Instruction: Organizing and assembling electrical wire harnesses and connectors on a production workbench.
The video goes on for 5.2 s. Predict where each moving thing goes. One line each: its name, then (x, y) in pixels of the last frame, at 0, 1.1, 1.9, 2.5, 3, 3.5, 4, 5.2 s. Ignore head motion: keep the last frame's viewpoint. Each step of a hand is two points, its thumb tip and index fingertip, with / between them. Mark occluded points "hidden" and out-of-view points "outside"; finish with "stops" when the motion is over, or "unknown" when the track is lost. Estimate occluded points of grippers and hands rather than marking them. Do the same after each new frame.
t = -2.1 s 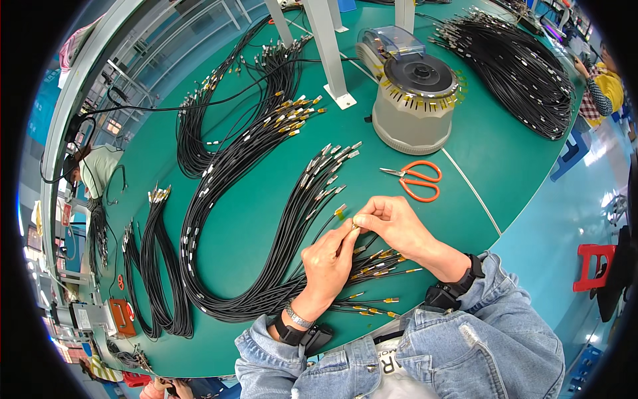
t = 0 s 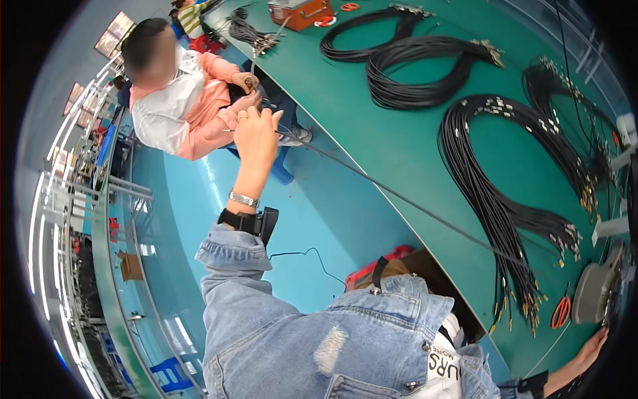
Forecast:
black cable with metal connector: (409, 201) (416, 136) (454, 107) (416, 46) (352, 41) hidden hidden hidden
left hand: (274, 115)/(272, 112) (368, 13)/(384, 2) (359, 4)/outside (378, 31)/(392, 48) (337, 12)/(333, 8) (375, 43)/(371, 27) (339, 50)/(350, 47) (525, 262)/(545, 252)

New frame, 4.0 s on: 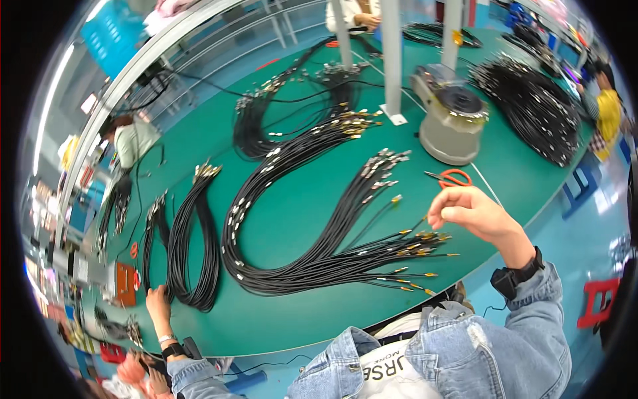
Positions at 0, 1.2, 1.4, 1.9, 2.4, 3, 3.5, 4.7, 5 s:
left hand: (160, 296)/(161, 286) (371, 250)/(370, 223) (385, 210)/(381, 193) (389, 207)/(387, 203) (387, 207)/(386, 208) (388, 212)/(385, 202) (382, 208)/(387, 198) (385, 211)/(383, 213) (385, 211)/(382, 209)
right hand: (444, 213)/(435, 214) (433, 202)/(428, 202) (446, 162)/(442, 165) (410, 203)/(407, 190) (394, 212)/(392, 213) (399, 209)/(399, 212) stops

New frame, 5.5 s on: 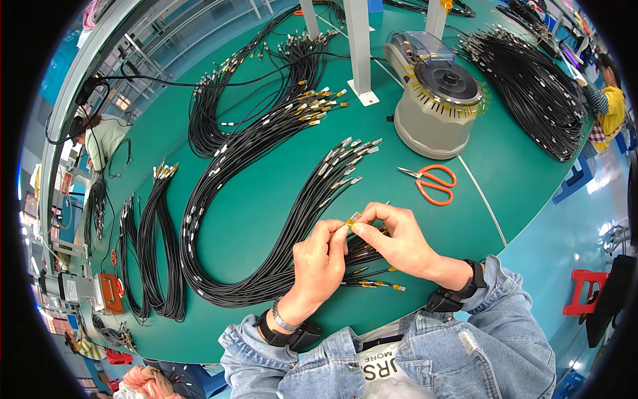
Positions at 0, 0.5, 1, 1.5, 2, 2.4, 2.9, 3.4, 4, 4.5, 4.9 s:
black cable with metal connector: (351, 222) (351, 226) (350, 225) (351, 223) (349, 233) (341, 222) (354, 227) (354, 229) (354, 206) (360, 208) (360, 208)
left hand: (344, 229)/(341, 230) (341, 227)/(347, 238) (342, 224)/(346, 234) (343, 226)/(346, 234) (343, 235)/(348, 248) (342, 232)/(344, 238) (338, 235)/(343, 228) (342, 236)/(347, 229) (344, 225)/(342, 217) (334, 223)/(332, 208) (309, 218)/(306, 209)
right hand: (357, 229)/(358, 231) (356, 230)/(360, 230) (356, 230)/(358, 229) (357, 228)/(360, 229) (357, 233)/(360, 231) (364, 210)/(363, 214) (367, 203)/(359, 229) (355, 224)/(362, 238) (380, 203)/(382, 200) (496, 120)/(490, 118) (484, 78)/(483, 83)

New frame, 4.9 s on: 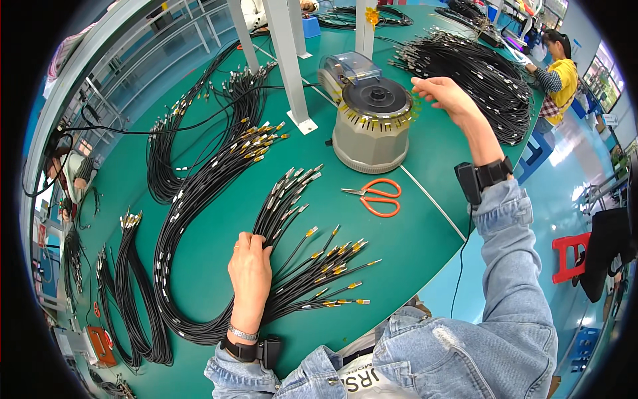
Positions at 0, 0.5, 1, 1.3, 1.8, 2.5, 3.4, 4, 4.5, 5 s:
black cable with metal connector: hidden (261, 247) (320, 206) (325, 213) (330, 216) (330, 214) (328, 216) (321, 215) (325, 216) (328, 218)
piece of yellow tape: (414, 90) (425, 77) (351, 205) (338, 220) (332, 218) (330, 216) (329, 217) (322, 217) (324, 217) (328, 219)
left hand: (267, 250)/(262, 242) (266, 246)/(261, 245) (313, 216)/(309, 209) (322, 223)/(318, 220) (327, 226)/(322, 222) (327, 226)/(322, 222) (322, 227)/(322, 211) (318, 225)/(317, 215) (320, 225)/(318, 221) (321, 226)/(321, 228)
right hand: (416, 85)/(417, 90) (426, 76)/(423, 83) (359, 209)/(354, 203) (342, 223)/(343, 216) (336, 221)/(337, 218) (336, 220)/(336, 219) (338, 225)/(336, 221) (335, 222)/(332, 217) (335, 224)/(332, 225) (334, 226)/(331, 226)

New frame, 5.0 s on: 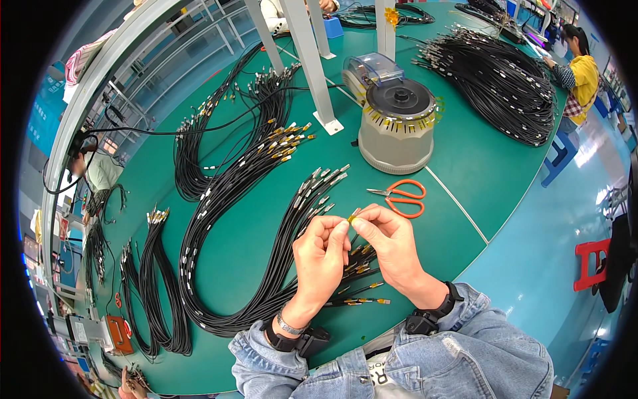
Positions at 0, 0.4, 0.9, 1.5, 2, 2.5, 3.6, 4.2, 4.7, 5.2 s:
black cable with metal connector: (352, 217) (353, 218) (351, 224) (362, 221) (346, 257) hidden hidden hidden hidden hidden
black cable with metal connector: hidden hidden hidden hidden hidden hidden (289, 235) (352, 196) (358, 209) (363, 211)
piece of yellow tape: (352, 218) (353, 219) (350, 225) (365, 217) hidden hidden hidden hidden hidden hidden
piece of yellow tape: hidden hidden hidden hidden hidden (434, 100) (372, 211) (380, 209) (369, 214) (364, 213)
left hand: (346, 225)/(345, 228) (345, 226)/(347, 230) (343, 227)/(349, 239) (341, 234)/(338, 229) (335, 265)/(334, 259) (306, 232)/(301, 228) (287, 243)/(283, 236) (329, 213)/(327, 206) (358, 221)/(351, 220) (362, 224)/(353, 224)
right hand: (357, 225)/(355, 226) (357, 226)/(356, 227) (356, 227)/(353, 226) (396, 198)/(385, 201) (463, 142)/(454, 147) (436, 96)/(439, 102) (382, 205)/(381, 210) (387, 209)/(384, 210) (371, 220)/(374, 216) (369, 217)/(369, 216)

